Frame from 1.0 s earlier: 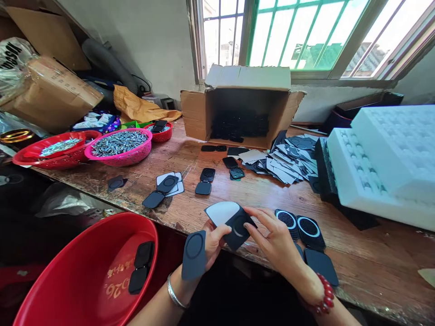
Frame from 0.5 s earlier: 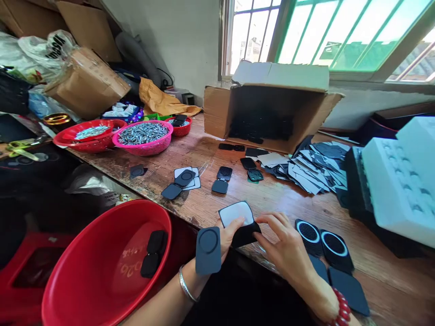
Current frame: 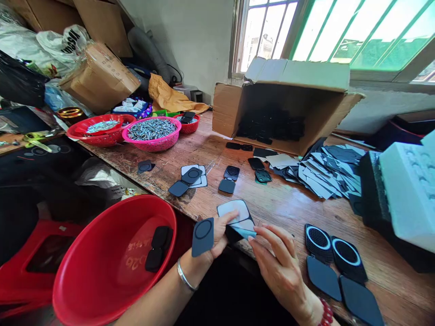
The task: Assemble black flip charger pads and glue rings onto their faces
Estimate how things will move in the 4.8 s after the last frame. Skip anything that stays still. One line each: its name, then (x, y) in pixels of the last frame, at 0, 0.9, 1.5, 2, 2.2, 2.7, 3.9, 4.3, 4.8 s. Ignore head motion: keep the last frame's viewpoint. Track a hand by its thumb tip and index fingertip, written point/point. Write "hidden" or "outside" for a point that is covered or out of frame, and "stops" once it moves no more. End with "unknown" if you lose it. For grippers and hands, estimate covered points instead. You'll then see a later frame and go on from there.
black cover sheet with embossed ring: hidden (168, 191) (285, 296) (230, 246) (219, 248) (216, 254) (219, 256) (222, 261) (225, 269)
black cover sheet with embossed ring: (241, 233) (360, 247) (385, 256) (345, 259) (328, 257) (293, 255) (294, 258) (296, 257) (289, 251)
black flip charger pad: (321, 260) (321, 260) (319, 255) (268, 236) (263, 248) (264, 261) (269, 264) (268, 263) (269, 257)
right hand: (261, 246)/(248, 243) (358, 252)/(366, 243) (370, 258)/(374, 248) (323, 249)/(323, 260) (310, 244)/(306, 249) (287, 245)/(287, 250) (286, 247)/(291, 256) (286, 247)/(292, 257) (292, 250)/(287, 248)

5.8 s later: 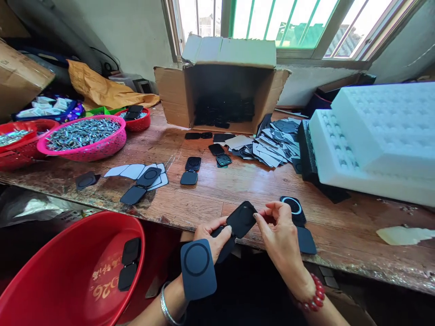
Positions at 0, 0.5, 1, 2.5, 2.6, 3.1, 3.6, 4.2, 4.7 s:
black cover sheet with embossed ring: (198, 269) (198, 266) (199, 271) (204, 251) (208, 249) (303, 197) (275, 208) (245, 212) (238, 218)
black cover sheet with embossed ring: (242, 219) (247, 224) (250, 232) (131, 174) stops
black flip charger pad: (232, 235) (238, 240) (239, 247) (121, 181) stops
black flip charger pad: (298, 225) (298, 225) (298, 225) (298, 225) (298, 225) (298, 225) (275, 231) (217, 223) (213, 223)
left hand: (234, 226)/(240, 220) (240, 229)/(240, 225) (240, 236)/(243, 237) (227, 210)/(225, 196) (233, 207)/(227, 198) (260, 210)/(257, 210) (294, 241)/(284, 225) (227, 222)/(224, 216) (224, 225)/(220, 226)
right hand: (257, 212)/(265, 206) (246, 218)/(254, 206) (252, 206)/(254, 225) (226, 233)/(219, 241) (233, 250)/(220, 252) (328, 212)/(324, 213) (294, 216)/(294, 219) (259, 211)/(258, 215) (242, 213)/(245, 201)

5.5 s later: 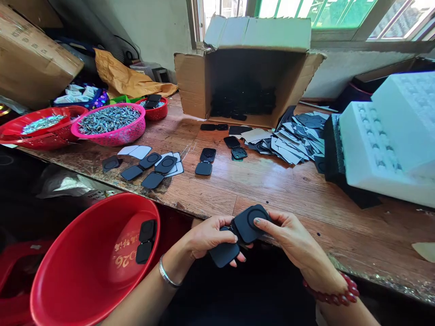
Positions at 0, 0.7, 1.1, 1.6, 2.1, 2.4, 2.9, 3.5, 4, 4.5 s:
black cover sheet with embossed ring: (252, 223) (253, 227) (254, 227) (254, 227) (255, 227) (255, 228) (253, 221) (251, 216) (253, 213) (257, 218)
black flip charger pad: (237, 237) (238, 240) (238, 240) (239, 241) (240, 241) (241, 241) (243, 234) (246, 226) (246, 227) (247, 234)
left hand: (243, 242)/(250, 232) (246, 246)/(252, 234) (246, 247)/(252, 234) (247, 246)/(253, 236) (248, 246)/(254, 237) (251, 233)/(252, 236) (250, 228)/(254, 226) (249, 220)/(255, 218) (253, 221)/(251, 221) (257, 225)/(255, 227)
right hand: (252, 219)/(246, 223) (250, 221)/(247, 226) (251, 221)/(248, 226) (251, 222)/(250, 228) (253, 222)/(253, 230) (254, 222)/(255, 231) (259, 226)/(255, 218) (264, 227)/(268, 205) (273, 215)/(270, 213) (271, 207)/(272, 213)

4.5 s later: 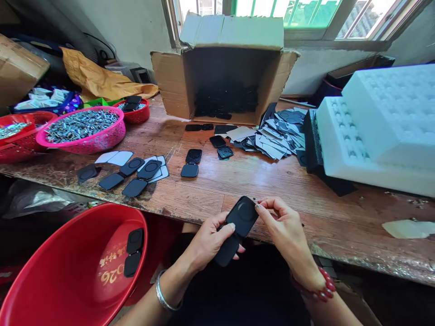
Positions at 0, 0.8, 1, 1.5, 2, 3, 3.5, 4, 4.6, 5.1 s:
black cover sheet with embossed ring: (243, 216) (244, 216) (245, 216) (240, 223) (137, 165) (146, 165) (136, 164) (127, 164) (126, 163) (106, 251)
black flip charger pad: (122, 174) (122, 174) (122, 174) (122, 174) (122, 174) (122, 174) (122, 174) (118, 180) (116, 173) (91, 276)
black flip charger pad: (235, 234) (237, 234) (236, 235) (232, 241) (133, 178) (140, 176) (130, 175) (120, 174) (117, 169) (91, 272)
black flip charger pad: (142, 178) (142, 178) (142, 178) (142, 178) (142, 179) (141, 180) (130, 179) (120, 177) (116, 172) (91, 274)
left hand: (241, 224)/(242, 225) (244, 226)/(244, 226) (248, 228)/(245, 225) (236, 225)/(240, 233) (130, 167)/(130, 168) (152, 173)/(145, 174) unknown
right hand: (255, 204)/(257, 210) (257, 204)/(266, 201) (244, 212)/(254, 199) (245, 198)/(247, 218) (237, 203)/(237, 204) (236, 204)/(235, 205) (236, 205)/(236, 204) (236, 206)/(236, 203) (236, 205)/(239, 206) (233, 208)/(236, 206)

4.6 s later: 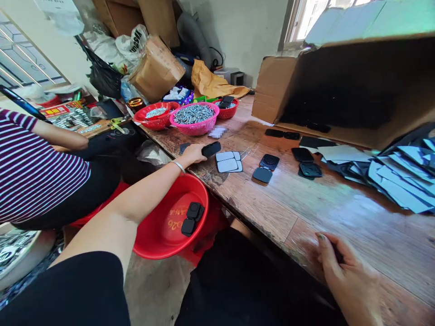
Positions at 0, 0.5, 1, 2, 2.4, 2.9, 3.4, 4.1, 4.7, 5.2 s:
black cover sheet with embossed ring: (212, 149) (181, 206) hidden hidden hidden hidden hidden hidden hidden hidden
black flip charger pad: (205, 154) (172, 218) hidden hidden hidden hidden hidden hidden hidden hidden
black flip charger pad: (205, 151) (171, 215) hidden hidden hidden hidden hidden hidden hidden hidden
black flip charger pad: (205, 153) (172, 216) hidden hidden hidden hidden hidden hidden hidden hidden
black flip charger pad: (266, 168) (266, 168) (266, 168) (276, 188) (275, 189) (272, 194) (267, 201) (265, 203) stops
black flip charger pad: (306, 162) (306, 162) (306, 162) (304, 160) (321, 170) (305, 217) (280, 222) (286, 224) (286, 224) (280, 216)
black flip charger pad: (283, 134) (283, 134) (283, 134) (283, 134) (283, 134) (283, 134) (283, 134) (280, 131) (309, 167) (334, 243)
left hand: (209, 162)/(207, 152) (185, 217)/(183, 214) unknown
right hand: (320, 236)/(317, 238) (315, 237)/(312, 236) (318, 236)/(310, 234) (305, 169)/(308, 168) (327, 174)/(327, 162) (305, 220)/(307, 215) (279, 214)/(281, 196) (286, 134)/(286, 130) (305, 167)/(302, 160) (335, 238)/(325, 209)

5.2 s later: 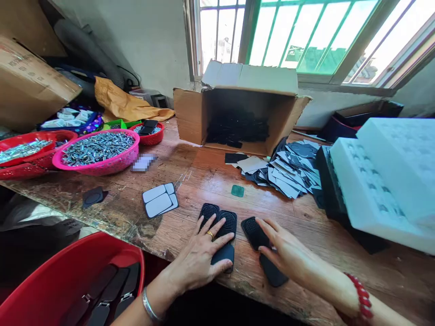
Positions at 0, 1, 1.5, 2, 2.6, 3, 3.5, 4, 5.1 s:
black flip charger pad: (224, 241) (218, 239) (218, 239) (218, 239) (218, 239) (218, 239) (218, 239) (216, 237) (221, 221)
black flip charger pad: (264, 251) (239, 248) (238, 248) (240, 245) (240, 245) (240, 245) (240, 245) (238, 249) (240, 220)
black flip charger pad: (232, 143) (232, 143) (232, 143) (232, 143) (233, 144) (228, 147) (276, 248) (267, 259) hidden
right hand: (263, 247)/(252, 222) (236, 241)/(232, 219) (242, 246)/(242, 235) (241, 182)/(239, 180) (229, 150)/(234, 143) (239, 146)/(236, 147) (271, 217)/(267, 222) (262, 254)/(256, 225) (248, 138)/(250, 130)

